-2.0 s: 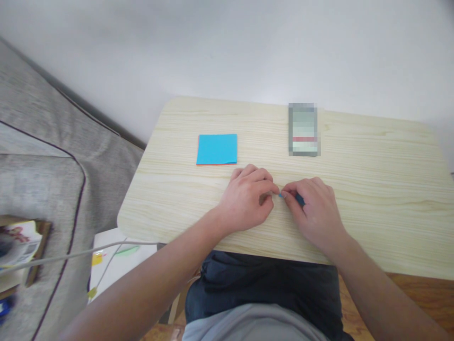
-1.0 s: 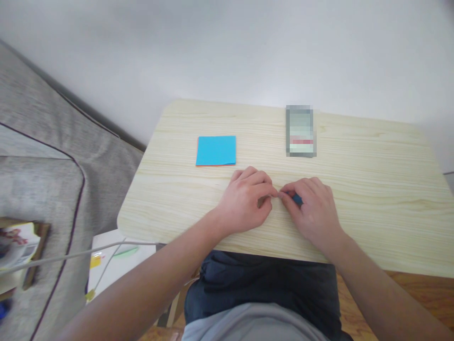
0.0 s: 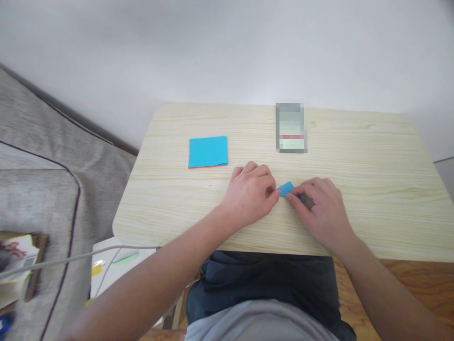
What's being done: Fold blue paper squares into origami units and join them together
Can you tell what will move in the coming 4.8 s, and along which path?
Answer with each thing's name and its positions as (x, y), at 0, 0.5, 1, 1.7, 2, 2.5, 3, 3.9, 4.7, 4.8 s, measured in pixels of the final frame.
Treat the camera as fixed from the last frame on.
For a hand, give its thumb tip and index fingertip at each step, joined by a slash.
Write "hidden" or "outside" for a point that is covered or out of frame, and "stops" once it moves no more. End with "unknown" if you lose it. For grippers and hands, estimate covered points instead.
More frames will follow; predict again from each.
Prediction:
left hand: (279, 192)/(272, 195) (279, 190)/(278, 191) (281, 192)/(278, 191) (281, 192)/(278, 191) (281, 192)/(278, 191) (281, 191)/(278, 191) (281, 192)/(278, 191) (281, 192)/(279, 191) (274, 193)/(283, 185) (274, 193)/(286, 185)
right hand: (289, 196)/(293, 196) (289, 196)/(293, 196) (289, 195)/(294, 197) (294, 196)/(298, 197) (299, 199)/(302, 200) (300, 197)/(303, 200) (291, 196)/(304, 200) (304, 199)/(303, 191) (303, 200)/(301, 190) (298, 199)/(299, 188)

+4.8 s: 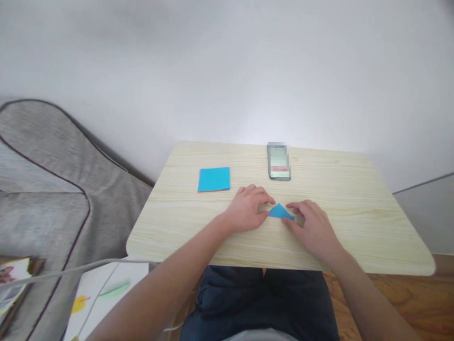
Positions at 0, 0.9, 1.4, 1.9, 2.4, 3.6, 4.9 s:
folded blue origami paper: (279, 211) (292, 132) (293, 107) (296, 104) (301, 104) (314, 118) (302, 117)
left hand: (267, 212)/(276, 206) (294, 130)/(293, 131) (289, 92)/(288, 98) (287, 93)/(292, 97) (294, 80)/(303, 87) (307, 112)/(311, 94) (303, 98)/(291, 115)
right hand: (286, 218)/(287, 209) (304, 123)/(308, 115) (304, 106)/(303, 94) (309, 102)/(308, 83) (305, 103)/(306, 92) (299, 117)/(299, 105) (294, 122)/(292, 125)

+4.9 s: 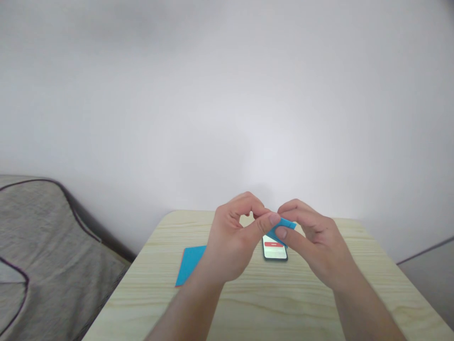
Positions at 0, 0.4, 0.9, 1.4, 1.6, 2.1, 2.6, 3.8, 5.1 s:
folded blue origami paper: (283, 228) (287, 222) (288, 213) (290, 216) (290, 218) (281, 216) (277, 211) (275, 211) (278, 222)
left hand: (281, 214)/(272, 227) (279, 213)/(282, 202) (279, 217)/(278, 223) (279, 220)/(280, 230) (280, 223)/(278, 233) (275, 216)/(268, 229) (277, 223)/(271, 207) (270, 219)/(271, 218) (276, 219)/(276, 220)
right hand: (277, 230)/(276, 231) (282, 219)/(288, 235) (285, 216)/(280, 223) (288, 217)/(285, 226) (287, 217)/(283, 226) (283, 221)/(275, 225) (281, 218)/(277, 232) (280, 228)/(275, 216) (285, 221)/(283, 220)

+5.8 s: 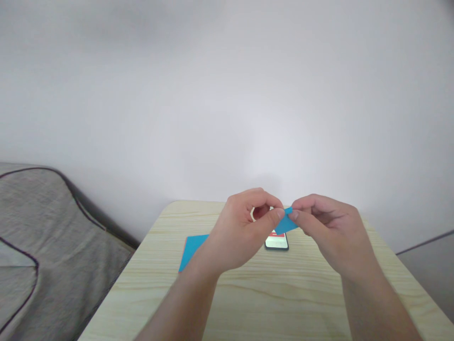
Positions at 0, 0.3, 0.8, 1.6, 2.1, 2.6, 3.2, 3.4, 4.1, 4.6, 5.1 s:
folded blue origami paper: (287, 221) (288, 219) (290, 221) (284, 211) (290, 212) (290, 204) (293, 199) (293, 201) (300, 218) (289, 274) (279, 301)
left hand: (284, 210)/(286, 218) (283, 214)/(291, 211) (285, 215)/(292, 213) (281, 208)/(282, 213) (289, 213)/(288, 216) (283, 206)/(276, 216) (284, 199)/(280, 214) (283, 198)/(280, 205) (286, 225)/(284, 218) (285, 283)/(279, 269) (269, 306)/(275, 297)
right hand: (290, 210)/(290, 217) (292, 208)/(293, 217) (292, 208)/(293, 218) (292, 209)/(292, 214) (294, 215)/(295, 219) (286, 214)/(282, 217) (283, 218)/(279, 218) (283, 217)/(279, 216) (314, 225)/(302, 212) (301, 282)/(293, 263) (291, 317)/(281, 293)

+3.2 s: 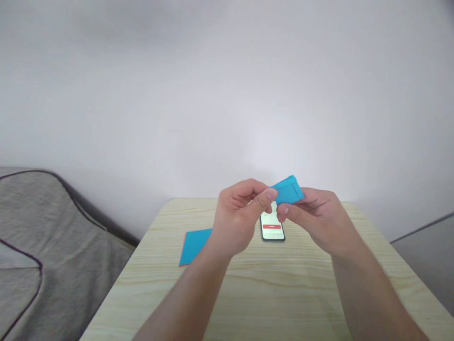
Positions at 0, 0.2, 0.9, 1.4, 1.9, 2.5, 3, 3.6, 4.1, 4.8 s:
folded blue origami paper: (287, 190) (287, 193) (294, 208) (285, 262) (277, 287) (279, 295) stops
left hand: (278, 190)/(275, 206) (277, 190)/(274, 197) (281, 215)/(279, 209) (282, 269)/(276, 257) (268, 292)/(273, 284) (273, 301)/(276, 300) (271, 293)/(272, 296) (271, 288)/(269, 294) (270, 288)/(271, 283) (276, 287)/(279, 282)
right hand: (278, 209)/(275, 209) (278, 208)/(275, 208) (306, 214)/(296, 203) (296, 269)/(289, 252) (288, 301)/(279, 280) (292, 309)/(282, 295) (291, 297)/(290, 295) (286, 288)/(291, 295) (287, 285)/(291, 294) (292, 290)/(291, 290)

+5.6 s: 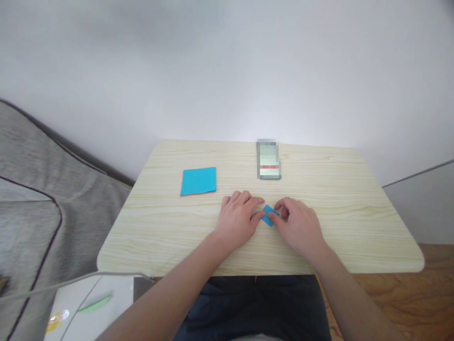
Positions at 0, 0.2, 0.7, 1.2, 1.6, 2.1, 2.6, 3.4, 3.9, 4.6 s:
left hand: (262, 212)/(264, 203) (262, 215)/(265, 203) (262, 216)/(271, 209) (264, 215)/(268, 216) (263, 216)/(270, 216) (270, 218)/(274, 218) (272, 216)/(276, 215) (263, 225)/(265, 226) (262, 220)/(261, 221) (263, 215)/(258, 220)
right hand: (272, 213)/(277, 212) (272, 213)/(273, 210) (272, 215)/(273, 214) (281, 218)/(276, 216) (282, 221)/(277, 218) (282, 223)/(277, 219) (283, 219)/(279, 215) (279, 225)/(272, 221) (278, 221)/(276, 220) (275, 218)/(279, 219)

